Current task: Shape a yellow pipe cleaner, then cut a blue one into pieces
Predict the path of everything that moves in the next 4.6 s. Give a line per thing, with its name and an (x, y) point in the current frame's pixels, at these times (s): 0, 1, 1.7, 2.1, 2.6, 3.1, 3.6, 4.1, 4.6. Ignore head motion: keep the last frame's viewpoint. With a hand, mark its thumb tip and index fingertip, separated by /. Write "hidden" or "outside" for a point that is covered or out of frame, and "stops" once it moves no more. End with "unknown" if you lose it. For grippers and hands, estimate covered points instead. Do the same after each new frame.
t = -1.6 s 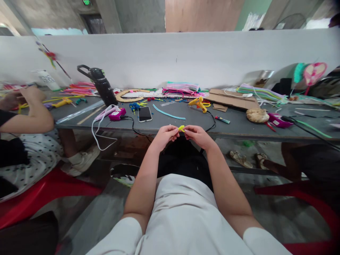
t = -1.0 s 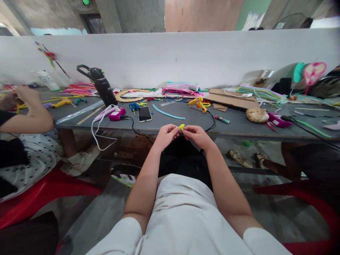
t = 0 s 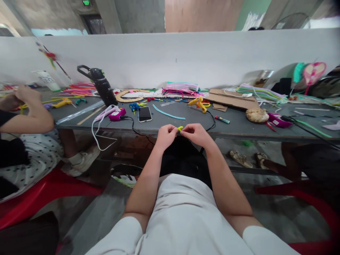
yellow pipe cleaner: (180, 128) (183, 131) (181, 127) (182, 126) (183, 123) (183, 116) (179, 121) (178, 121) (180, 119)
left hand: (178, 129)/(177, 134) (183, 133)/(180, 137) (179, 128)/(178, 131) (178, 128)/(178, 131) (174, 125)/(174, 129) (175, 119)/(174, 123) (174, 121)/(174, 126) (169, 122)/(172, 124) (171, 122)/(171, 127)
right hand: (180, 133)/(182, 135) (182, 134)/(179, 132) (187, 125)/(190, 133) (192, 119)/(194, 128) (205, 114)/(205, 122) (201, 110)/(200, 109) (186, 122)/(186, 127) (187, 119)/(193, 129) (193, 117)/(192, 115)

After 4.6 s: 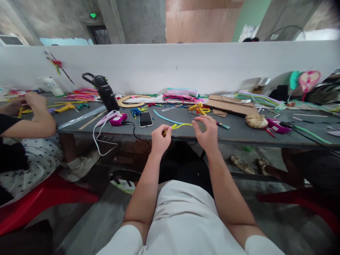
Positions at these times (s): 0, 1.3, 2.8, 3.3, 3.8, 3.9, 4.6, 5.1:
yellow pipe cleaner: (181, 125) (187, 128) (187, 128) (189, 129) (191, 127) stops
left hand: (172, 128)/(171, 132) (177, 131)/(177, 134) (180, 131)/(180, 134) (181, 132)/(180, 136) (179, 131)/(179, 135) (179, 132)/(179, 135) (182, 129)/(182, 134) (183, 131)/(182, 133)
right hand: (193, 123)/(192, 121) (186, 123)/(188, 133) (188, 126)/(189, 132) (197, 123)/(192, 123) (197, 121)/(196, 129) (197, 120)/(196, 130) (186, 128)/(184, 130) (184, 130)/(183, 133)

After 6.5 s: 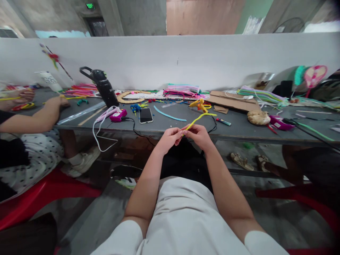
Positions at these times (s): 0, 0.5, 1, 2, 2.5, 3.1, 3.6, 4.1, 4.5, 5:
yellow pipe cleaner: (193, 123) (194, 123) (194, 122) (194, 122) (194, 123) (194, 124) (195, 125) (196, 125) (198, 128) (200, 130)
left hand: (186, 131)/(181, 138) (185, 131)/(184, 136) (184, 129)/(184, 134) (185, 129)/(183, 137) (182, 127)/(183, 134) (184, 129)/(184, 132) (187, 132)/(185, 135) (187, 135)/(183, 140) (187, 134)/(186, 140) (190, 140)/(187, 147)
right hand: (183, 133)/(181, 130) (184, 130)/(182, 128) (184, 127)/(182, 127) (185, 130)/(183, 129) (186, 125)/(186, 130) (186, 125)/(186, 132) (185, 127)/(186, 132) (187, 132)/(187, 133) (190, 135)/(189, 133) (191, 141)/(190, 139)

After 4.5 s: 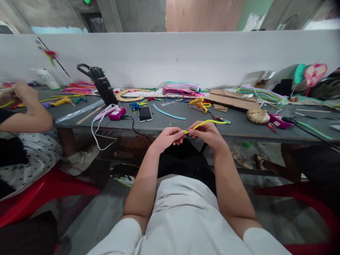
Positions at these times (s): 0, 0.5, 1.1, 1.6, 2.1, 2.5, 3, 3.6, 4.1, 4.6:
yellow pipe cleaner: (197, 126) (199, 128) (194, 125) (192, 127) (189, 131) (192, 135) (191, 131) (189, 128) (182, 131) (183, 133)
left hand: (186, 132)/(185, 138) (189, 138)/(186, 145) (186, 135)/(185, 141) (182, 126)/(183, 129) (182, 128)/(182, 131) (184, 132)/(185, 136) (189, 142)/(188, 146) (185, 129)/(185, 131) (181, 128)/(180, 131) (182, 132)/(183, 134)
right hand: (189, 133)/(188, 131) (190, 139)/(189, 137) (186, 128)/(188, 131) (182, 126)/(185, 130) (181, 132)/(182, 134) (187, 139)/(186, 134) (188, 137)/(188, 135) (187, 129)/(190, 132) (183, 137)/(183, 136) (185, 140)/(189, 142)

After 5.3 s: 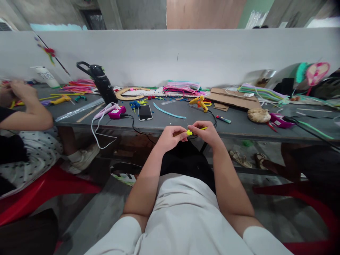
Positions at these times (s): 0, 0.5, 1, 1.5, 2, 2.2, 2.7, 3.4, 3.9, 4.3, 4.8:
yellow pipe cleaner: (190, 132) (181, 127) (189, 136) (182, 128) (185, 131) (182, 128) (182, 136) (180, 125) (183, 132) (192, 138) (186, 129)
left hand: (190, 134)/(188, 136) (180, 127)/(180, 129) (185, 139)/(187, 141) (183, 128)/(182, 130) (187, 133)/(184, 136) (184, 130)/(181, 133) (183, 137)/(183, 140) (182, 126)/(181, 128) (181, 136)/(185, 137) (192, 140)/(191, 140) (187, 131)/(188, 131)
right hand: (189, 128)/(191, 132) (184, 137)/(182, 138) (187, 130)/(187, 132) (185, 131)/(182, 131) (187, 129)/(185, 129) (184, 132)/(182, 133) (185, 135)/(184, 137) (184, 132)/(181, 132) (185, 132)/(186, 136) (189, 133)/(189, 131) (188, 125)/(190, 128)

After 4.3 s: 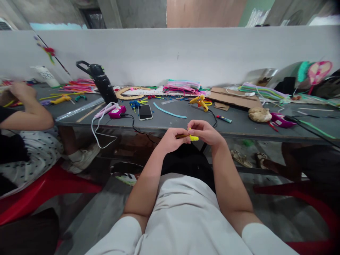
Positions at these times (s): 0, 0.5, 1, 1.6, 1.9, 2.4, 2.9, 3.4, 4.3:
yellow pipe cleaner: (192, 138) (187, 129) (181, 126) (182, 129) (179, 135) (180, 134) (179, 133) (183, 140) (184, 132)
left hand: (192, 139)/(191, 140) (188, 131)/(188, 131) (185, 127)/(184, 127) (184, 131)/(184, 133) (187, 138)/(186, 142) (187, 136)/(186, 136) (179, 125)/(183, 132) (184, 133)/(184, 129) (185, 130)/(183, 127)
right hand: (189, 133)/(190, 131) (189, 125)/(190, 127) (187, 125)/(189, 128) (186, 131)/(185, 133) (186, 134)/(187, 135) (186, 131)/(187, 133) (186, 134)/(183, 129) (186, 137)/(181, 125) (186, 130)/(185, 132)

